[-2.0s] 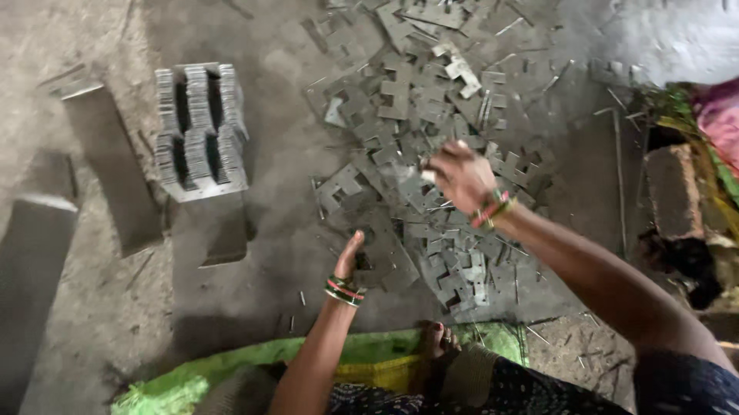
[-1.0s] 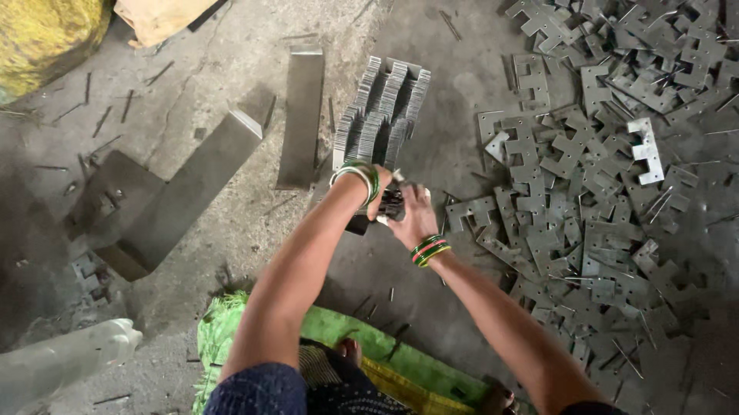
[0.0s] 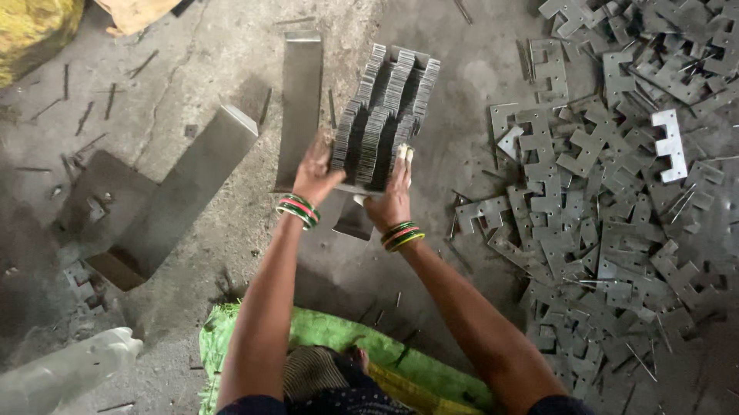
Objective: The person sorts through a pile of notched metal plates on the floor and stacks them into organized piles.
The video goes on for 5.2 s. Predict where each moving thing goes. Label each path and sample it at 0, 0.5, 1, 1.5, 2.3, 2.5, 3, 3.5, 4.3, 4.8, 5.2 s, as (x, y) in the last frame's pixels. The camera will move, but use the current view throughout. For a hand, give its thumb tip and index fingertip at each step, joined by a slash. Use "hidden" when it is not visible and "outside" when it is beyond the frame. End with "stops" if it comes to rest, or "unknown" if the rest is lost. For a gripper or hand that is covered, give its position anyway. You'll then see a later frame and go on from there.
long stack of upright notched plates: (386, 111) (387, 115) (406, 141) stops
small dark metal piece: hidden hidden hidden hidden hidden (505, 264) (509, 254) (540, 279) (430, 262) hidden hidden
left hand: (343, 170)/(316, 125) (342, 96)/(347, 100) (348, 121)/(346, 114) (549, 241)/(540, 229) (537, 267)/(544, 250) (504, 272)/(513, 257) (520, 261)/(501, 238) (555, 272)/(543, 271) (391, 261)/(408, 250) (23, 282)/(2, 302) (199, 236)/(168, 223)
right hand: (364, 193)/(406, 152) (370, 153)/(427, 115) (589, 246)/(577, 213) (652, 401)/(632, 360) (625, 363)/(618, 349) (629, 339)/(620, 326) (615, 317)/(604, 304) (625, 307)/(628, 298) (598, 381)/(609, 386) (595, 364)/(593, 354) (573, 280)/(580, 261)

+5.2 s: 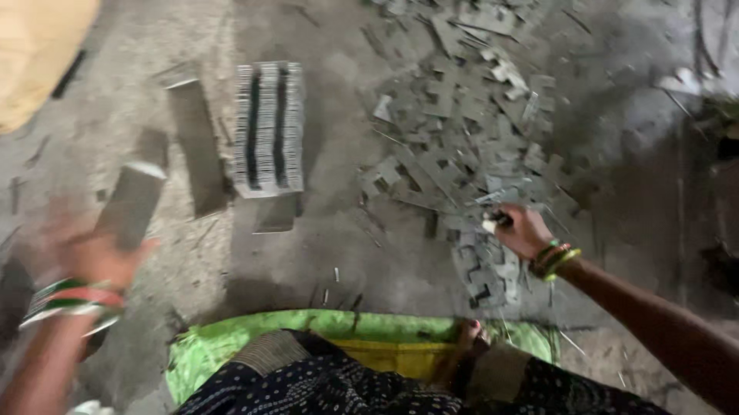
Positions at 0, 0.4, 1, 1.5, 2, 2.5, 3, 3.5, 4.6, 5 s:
bunch of notched metal plates: hidden hidden hidden (405, 254) (388, 220) (389, 216) (407, 226) (426, 240) (466, 238) (493, 245)
notched grey metal plate: (379, 175) (427, 193) (420, 209) (404, 255) (387, 219) hidden hidden hidden hidden hidden
notched grey metal plate: hidden (462, 206) (462, 206) (462, 206) (462, 206) (436, 218) (408, 225) hidden hidden hidden
left hand: (156, 249)/(127, 241) (437, 214)/(437, 200) (443, 218)/(428, 195) (409, 232)/(407, 233) (385, 207)/(402, 223) (368, 196)/(398, 202) (387, 210)/(402, 214) (425, 226)/(430, 227) (451, 213)/(470, 223) (481, 214)/(507, 226)
right hand: (495, 231)/(498, 215) (565, 264)/(566, 255) (489, 228)/(497, 210) (510, 219)/(508, 210) (489, 214)/(483, 199) (456, 221)/(441, 201) (454, 204)/(457, 193) (481, 234)/(480, 220) (538, 244)/(547, 234) (624, 230)/(631, 206)

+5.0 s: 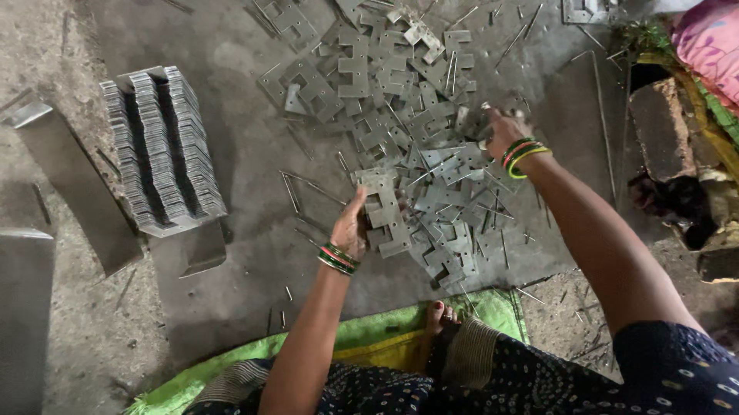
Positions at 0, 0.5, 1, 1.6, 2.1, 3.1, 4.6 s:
bunch of notched metal plates: (382, 212) (388, 205) (379, 216) (389, 217) (383, 220) (374, 219) (408, 225)
left hand: (357, 186)/(388, 185) (355, 183)/(386, 185) (343, 189)/(380, 187) (356, 188)/(386, 189) (355, 191)/(393, 197) (326, 202)/(369, 197) (371, 190)/(421, 208)
right hand: (492, 141)/(491, 114) (436, 174)/(437, 147) (441, 145)/(454, 124) (451, 146)/(441, 138) (447, 161)/(458, 134) (468, 161)/(490, 144) (486, 166)/(481, 137)

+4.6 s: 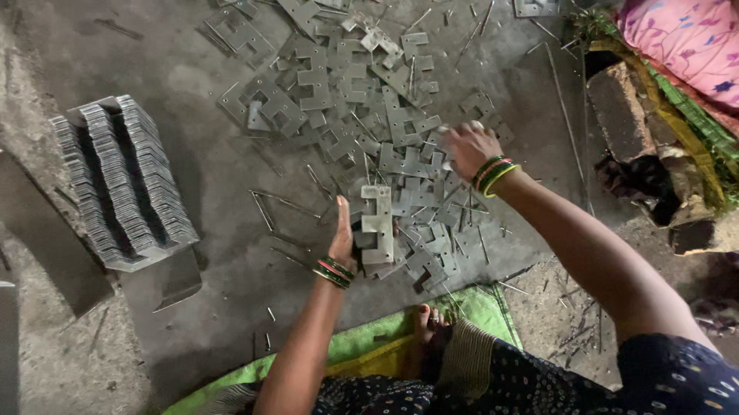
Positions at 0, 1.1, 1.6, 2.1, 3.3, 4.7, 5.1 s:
bunch of notched metal plates: (376, 228) (361, 224) (343, 217) (353, 218) (350, 231) (351, 224) (355, 229)
left hand: (335, 196)/(388, 208) (333, 204)/(340, 198) (321, 204)/(339, 199) (317, 209)/(343, 197) (315, 213)/(340, 205) (318, 217)/(344, 207) (314, 219)/(331, 206)
right hand: (447, 160)/(440, 132) (419, 185)/(398, 163) (462, 168)/(456, 155) (461, 184)/(466, 153) (385, 216)/(393, 187) (429, 220)/(413, 201) (432, 224)/(411, 207)

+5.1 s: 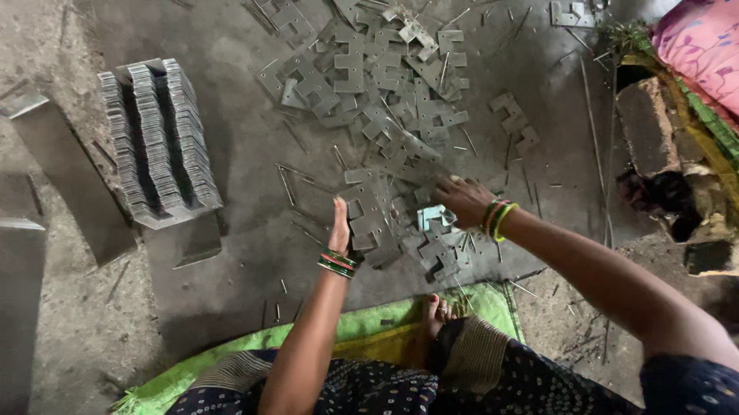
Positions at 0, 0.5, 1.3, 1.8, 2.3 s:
bunch of notched metal plates: (371, 214) (378, 215) (374, 213) (394, 220) (396, 222)
left hand: (333, 200)/(349, 189) (347, 195)/(363, 189) (352, 198)/(363, 194) (366, 203)/(382, 199) (376, 210)/(386, 210)
right hand: (450, 216)/(431, 197) (447, 216)/(439, 203) (457, 226)/(454, 210) (486, 204)/(480, 179) (503, 202)/(495, 192)

